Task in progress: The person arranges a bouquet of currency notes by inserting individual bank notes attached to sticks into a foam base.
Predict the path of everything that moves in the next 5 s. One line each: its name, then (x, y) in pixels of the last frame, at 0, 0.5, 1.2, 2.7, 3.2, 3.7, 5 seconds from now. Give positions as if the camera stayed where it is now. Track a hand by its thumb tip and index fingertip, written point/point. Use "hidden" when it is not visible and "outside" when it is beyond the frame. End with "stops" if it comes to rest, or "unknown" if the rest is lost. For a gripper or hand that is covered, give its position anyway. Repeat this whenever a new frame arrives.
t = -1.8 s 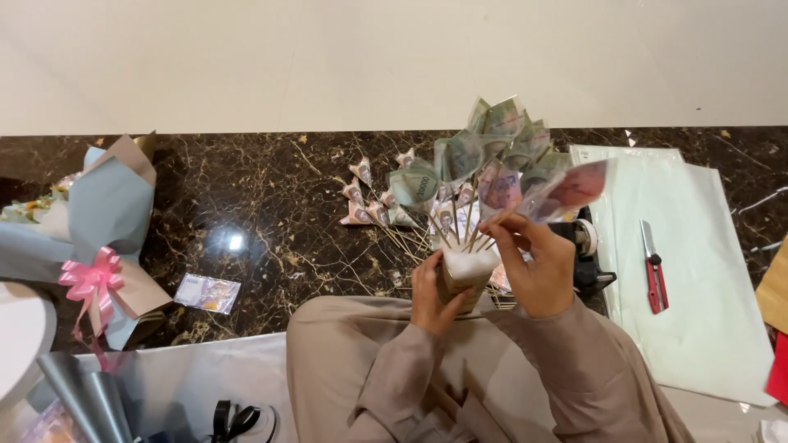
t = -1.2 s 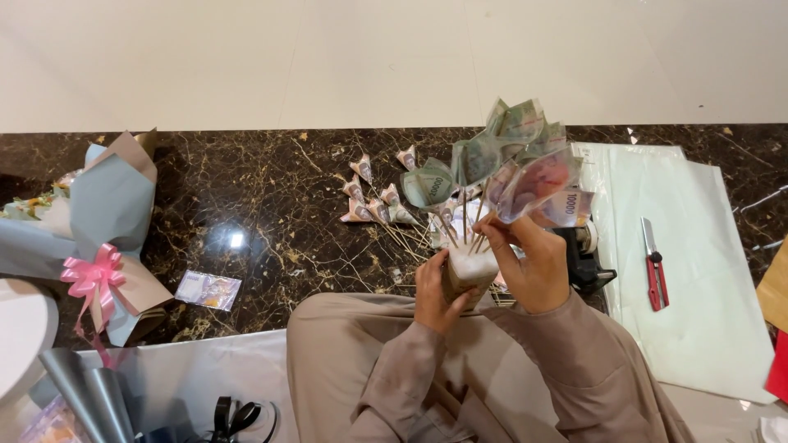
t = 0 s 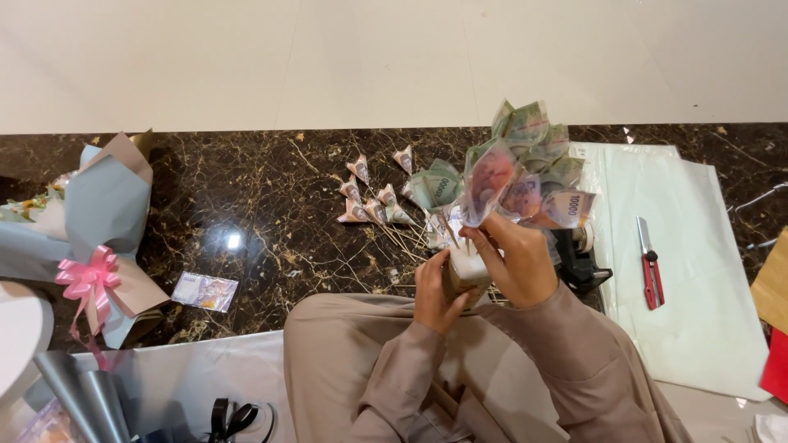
money bouquet in paper-wrapped foam base: (469, 253) (470, 251) (483, 237) (459, 245) (452, 246) (454, 250) (445, 255)
purple banknote flower on a stick: (489, 185) (500, 176) (417, 229) (386, 182) (386, 181) (400, 190) (402, 203)
left hand: (477, 295)/(448, 251) (466, 281)/(439, 247) (462, 235)/(460, 237) (437, 232)/(436, 235) (437, 232)/(433, 235) (441, 233)/(435, 238) (435, 245)/(430, 238)
right hand: (473, 232)/(473, 237) (474, 228)/(472, 227) (499, 257)/(495, 246) (435, 258)/(475, 240) (428, 265)/(470, 240) (432, 264)/(472, 238) (420, 278)/(460, 250)

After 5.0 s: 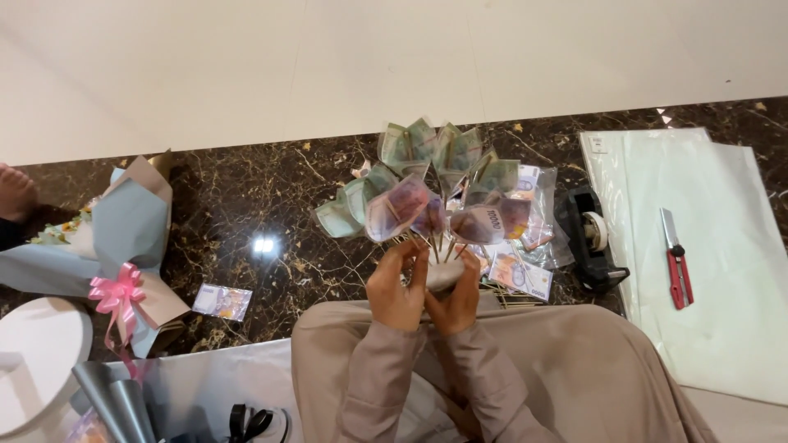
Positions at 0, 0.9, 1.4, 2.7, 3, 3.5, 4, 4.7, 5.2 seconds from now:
money bouquet in paper-wrapped foam base: (445, 261) (449, 254) (447, 256) (447, 254) (446, 255) (447, 247) stops
purple banknote flower on a stick: (398, 210) (366, 234) (370, 231) (391, 237) (389, 240) (383, 259) stops
left hand: (426, 254)/(420, 247) (420, 248)/(421, 256) (421, 248)/(420, 257) (426, 255)/(429, 256) (428, 261)/(422, 257) (527, 266)/(482, 187) (485, 225)/(478, 198) (474, 213)/(469, 196) (488, 238)/(478, 194)
right hand: (421, 284)/(459, 255) (428, 269)/(468, 242) (426, 273)/(465, 246) (424, 280)/(462, 247) (423, 277)/(461, 246) (420, 274)/(463, 243) (419, 274)/(459, 242) (451, 247)/(455, 244) (460, 251)/(460, 242)

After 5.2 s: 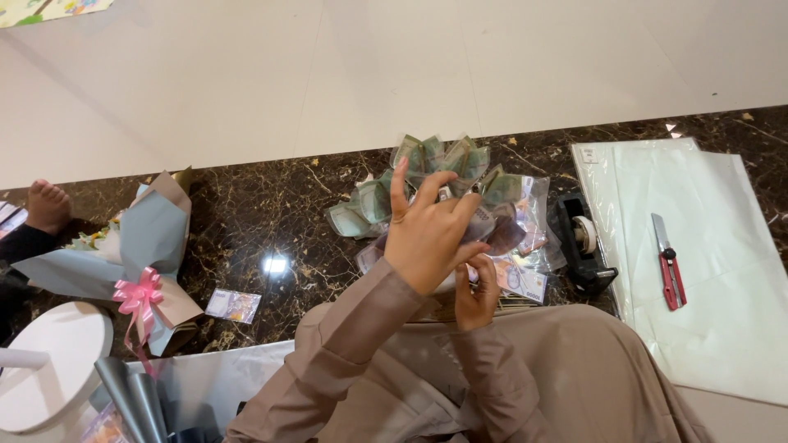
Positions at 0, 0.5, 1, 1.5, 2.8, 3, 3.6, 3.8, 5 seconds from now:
money bouquet in paper-wrapped foam base: (443, 256) (444, 264) (443, 258) (447, 271) (448, 278) (450, 279) (457, 275) (458, 275) (379, 257)
purple banknote flower on a stick: (371, 256) (371, 256) (371, 256) (412, 259) (425, 261) (426, 260) (428, 256) (427, 254) (314, 275)
left hand: (483, 248)/(472, 206) (470, 240)/(478, 203) (369, 267)/(304, 196) (459, 289)/(451, 257) (461, 274)/(464, 254) (461, 273)/(464, 254) (465, 290)/(452, 252) (470, 301)/(461, 265) (409, 293)/(372, 261)
right hand: (461, 264)/(461, 255) (471, 249)/(471, 248) (471, 252)/(475, 249) (506, 266)/(510, 253) (432, 202)/(438, 197) (429, 198)/(436, 197) (434, 204)/(440, 201) (435, 211)/(427, 191) (513, 279)/(517, 280)

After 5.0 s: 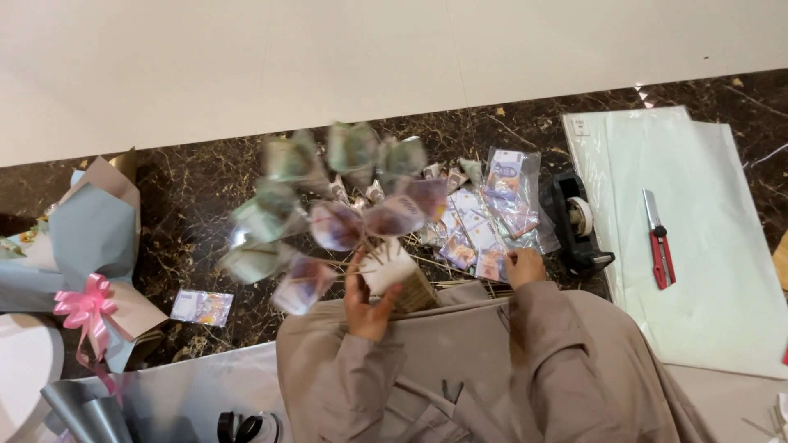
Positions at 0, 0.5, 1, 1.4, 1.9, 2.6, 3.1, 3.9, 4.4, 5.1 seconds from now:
money bouquet in paper-wrapped foam base: (376, 256) (308, 267) (286, 277) (295, 270) (306, 252) (322, 254) (314, 260) stops
purple banknote flower on a stick: (304, 284) (213, 301) (189, 326) (196, 297) (219, 238) (261, 235) (252, 241) stops
purple 10000 banknote: (459, 251) (459, 251) (459, 251) (459, 251) (464, 259) (462, 262) (460, 292) (424, 330) (439, 342) (435, 402)
left hand: (408, 288)/(364, 254) (337, 287)/(300, 273) (314, 293)/(276, 288) (321, 284)/(286, 276) (324, 257)/(292, 261) (331, 257)/(313, 275) (442, 309)/(427, 288) (412, 320)/(413, 292) (429, 333)/(436, 294) (476, 386)/(466, 365)
right hand: (505, 257)/(509, 257) (518, 263)/(520, 262) (477, 287)/(480, 279) (486, 272)/(487, 269) (478, 277)/(485, 257) (471, 270)/(466, 263) (477, 294)/(487, 290) (450, 324)/(432, 315) (452, 324)/(443, 308) (451, 356)/(451, 362)

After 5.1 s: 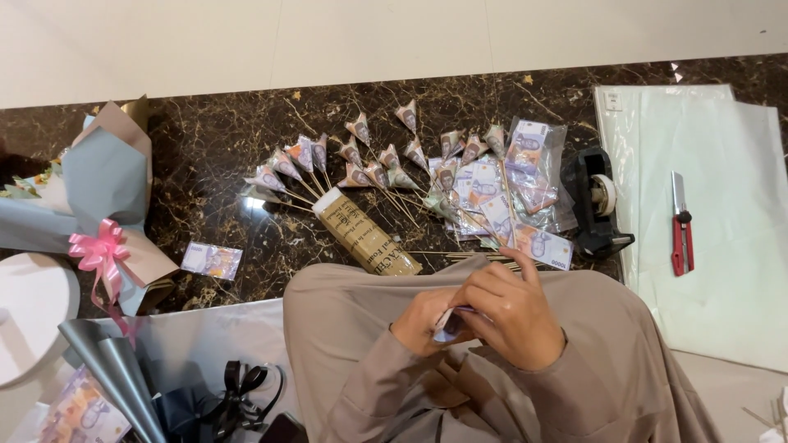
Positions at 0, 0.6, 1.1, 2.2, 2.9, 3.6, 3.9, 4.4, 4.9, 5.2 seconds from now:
purple 10000 banknote: (448, 325) (455, 316) (461, 302) (458, 286) (458, 280) (461, 280) (458, 291) (459, 288) (438, 278) (438, 279)
left hand: (481, 334)/(472, 314) (476, 342)/(478, 310) (459, 316)/(470, 294) (466, 298)/(453, 263) (477, 314)/(463, 291) (468, 305)/(460, 299) (466, 316)/(457, 309) (465, 310)/(455, 303) (441, 296)/(440, 293) (441, 297)/(440, 293)
right hand: (460, 302)/(460, 307) (472, 308)/(465, 306) (466, 297)/(461, 294) (471, 280)/(468, 280) (469, 277)/(469, 276) (480, 271)/(466, 261) (468, 308)/(470, 303) (468, 302)/(468, 295) (621, 224)/(624, 227) (629, 223)/(629, 226)

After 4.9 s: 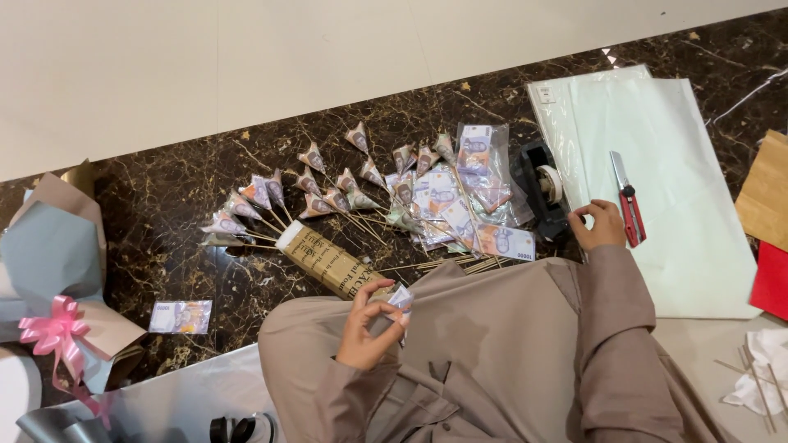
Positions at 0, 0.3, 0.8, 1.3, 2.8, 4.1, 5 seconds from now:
purple 10000 banknote: (399, 303) (399, 304) (404, 304) (403, 303) (397, 313) (412, 346) (357, 300)
small piece of clear tape: hidden hidden (583, 253) (579, 252) (401, 320) hidden hidden
left hand: (404, 320)/(403, 317) (404, 321)/(403, 317) (408, 320)/(406, 319) (409, 318)/(405, 318) (410, 335)/(407, 322) (415, 369)/(413, 369) (363, 309)/(351, 280)
right hand: (570, 214)/(573, 216) (576, 212)/(577, 214) (577, 231)/(577, 235) (572, 230)/(574, 233) (409, 327)/(404, 324) (421, 370)/(424, 364) (454, 261)/(452, 259)

